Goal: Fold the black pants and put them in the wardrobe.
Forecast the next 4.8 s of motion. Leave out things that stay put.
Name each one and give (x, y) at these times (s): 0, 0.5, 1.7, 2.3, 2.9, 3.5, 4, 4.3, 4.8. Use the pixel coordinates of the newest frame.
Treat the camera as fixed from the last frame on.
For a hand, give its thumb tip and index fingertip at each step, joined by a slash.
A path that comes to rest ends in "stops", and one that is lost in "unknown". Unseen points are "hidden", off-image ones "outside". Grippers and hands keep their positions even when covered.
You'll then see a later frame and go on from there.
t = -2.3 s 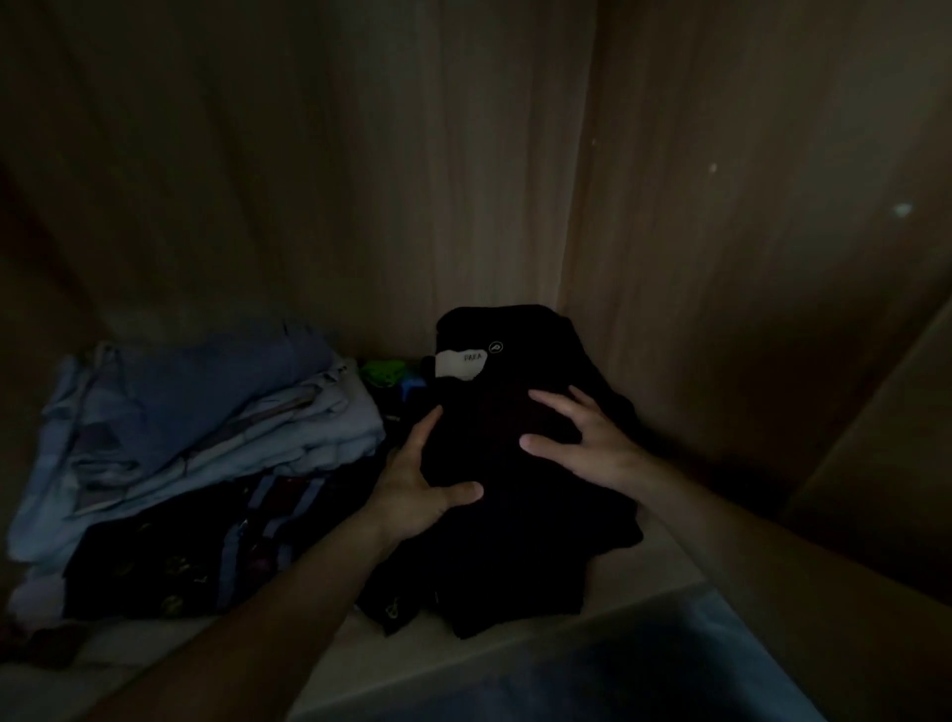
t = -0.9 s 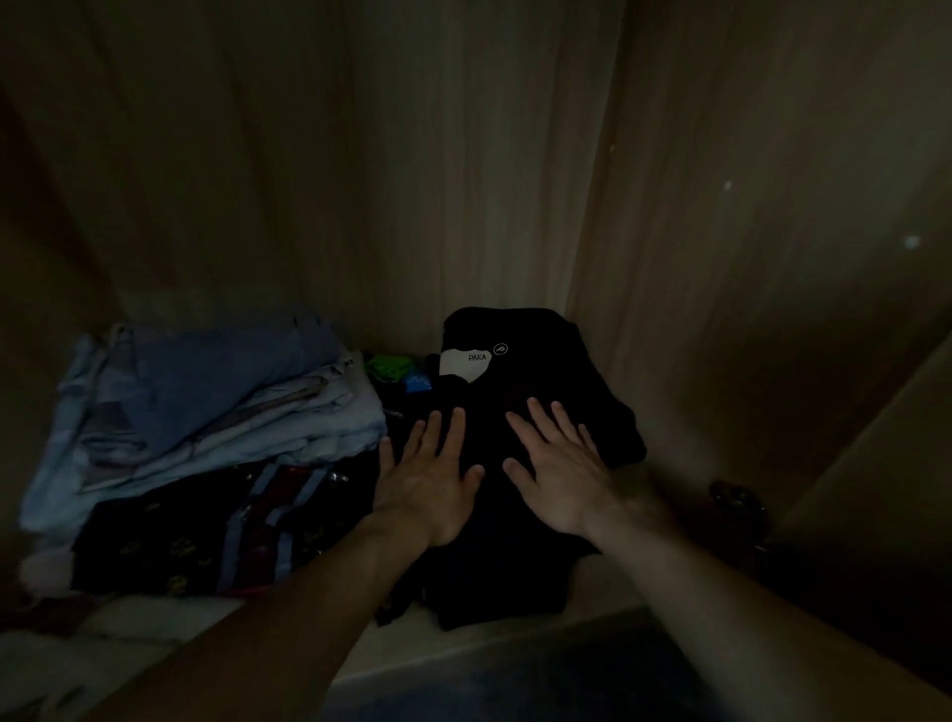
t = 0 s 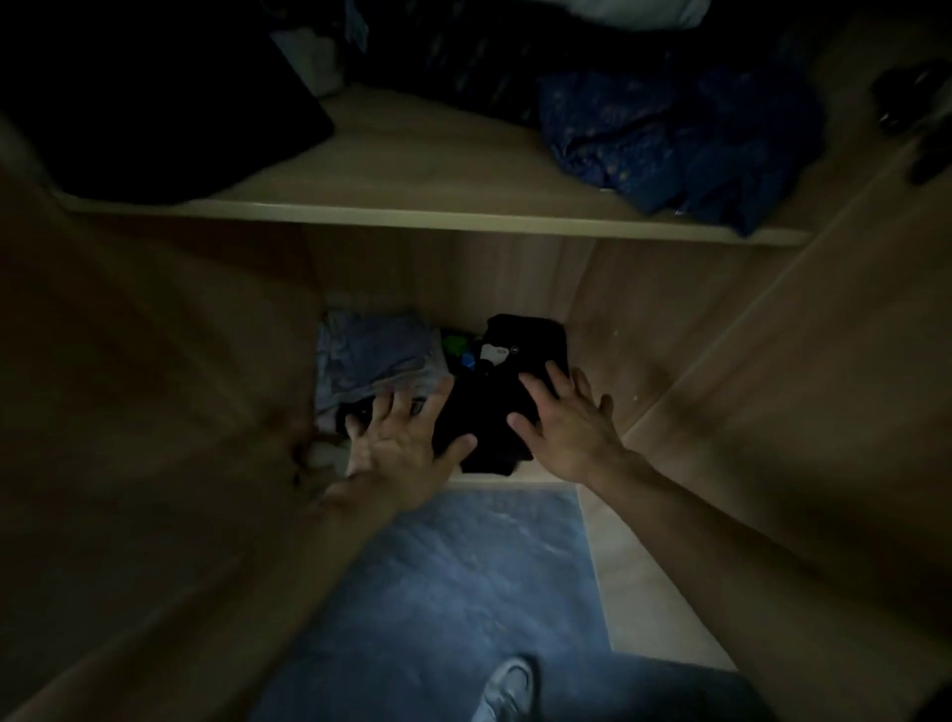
left hand: (471, 434)/(444, 375) (436, 630)/(367, 426) unknown
right hand: (510, 412)/(522, 370) (545, 660)/(578, 466) unknown

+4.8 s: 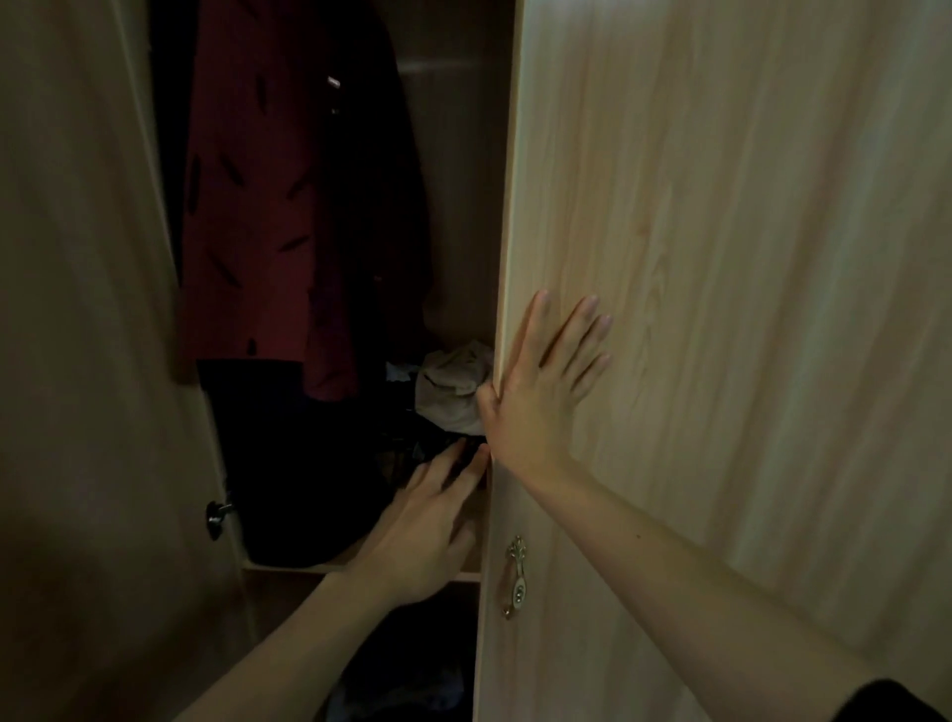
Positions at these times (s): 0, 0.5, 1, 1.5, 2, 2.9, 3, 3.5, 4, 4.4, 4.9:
light wooden wardrobe door with metal handle: (654, 357) (660, 345) (658, 336) (638, 348) stops
light wooden wardrobe door with metal handle: (97, 372) (97, 372) (97, 372) (97, 372) (97, 372) (97, 372) (97, 372) outside (17, 404) (112, 399) (215, 359)
left hand: (475, 519)/(485, 438) (464, 475)/(466, 420) (458, 446)/(458, 400) (437, 453)/(439, 409) (413, 484)/(418, 437) outside outside outside outside outside (281, 465)/(175, 282)
right hand: (483, 385)/(552, 298) (478, 364)/(536, 287) (476, 349)/(524, 283) (470, 363)/(513, 286) (463, 431)/(492, 367) outside/(40, 414) outside outside outside outside/(83, 510) (234, 612)/(337, 468)

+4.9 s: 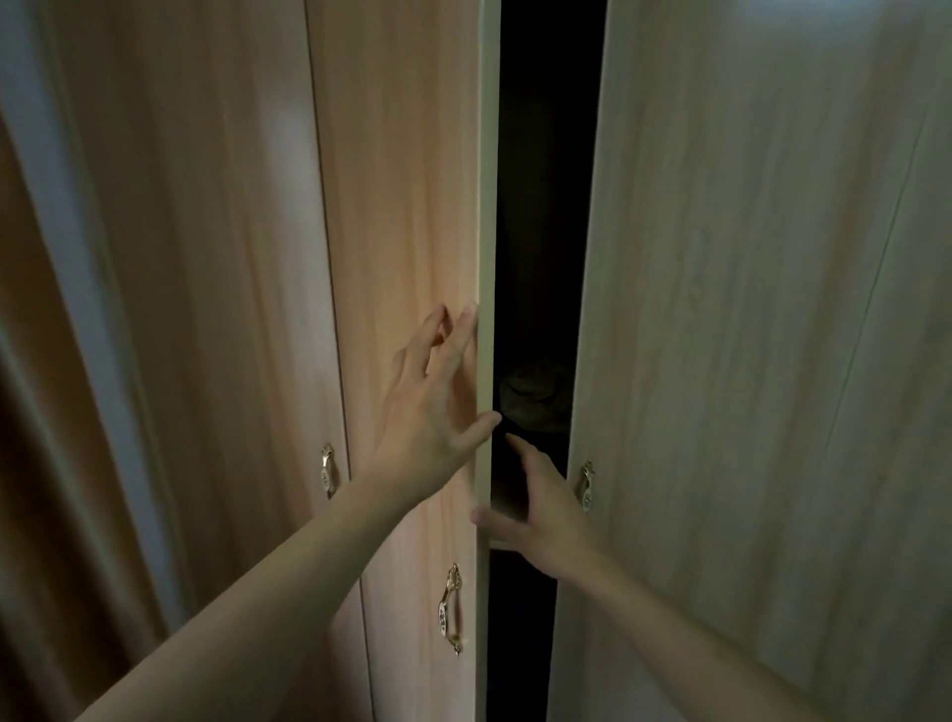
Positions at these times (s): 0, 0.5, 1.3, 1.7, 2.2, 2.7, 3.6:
light wooden wardrobe door with metal handle: (412, 357) (443, 356) (456, 333) stops
left hand: (506, 410)/(467, 303) (569, 377)/(545, 302) (574, 359)/(569, 304) (557, 369)/(560, 319) (551, 394)/(553, 332) (557, 415)/(549, 333) (539, 418)/(527, 364)
right hand: (465, 507)/(508, 428) (563, 500)/(585, 433) (566, 445)/(604, 386) (550, 417)/(605, 344) (555, 415)/(605, 348) (553, 412)/(603, 351) (606, 403)/(630, 359)

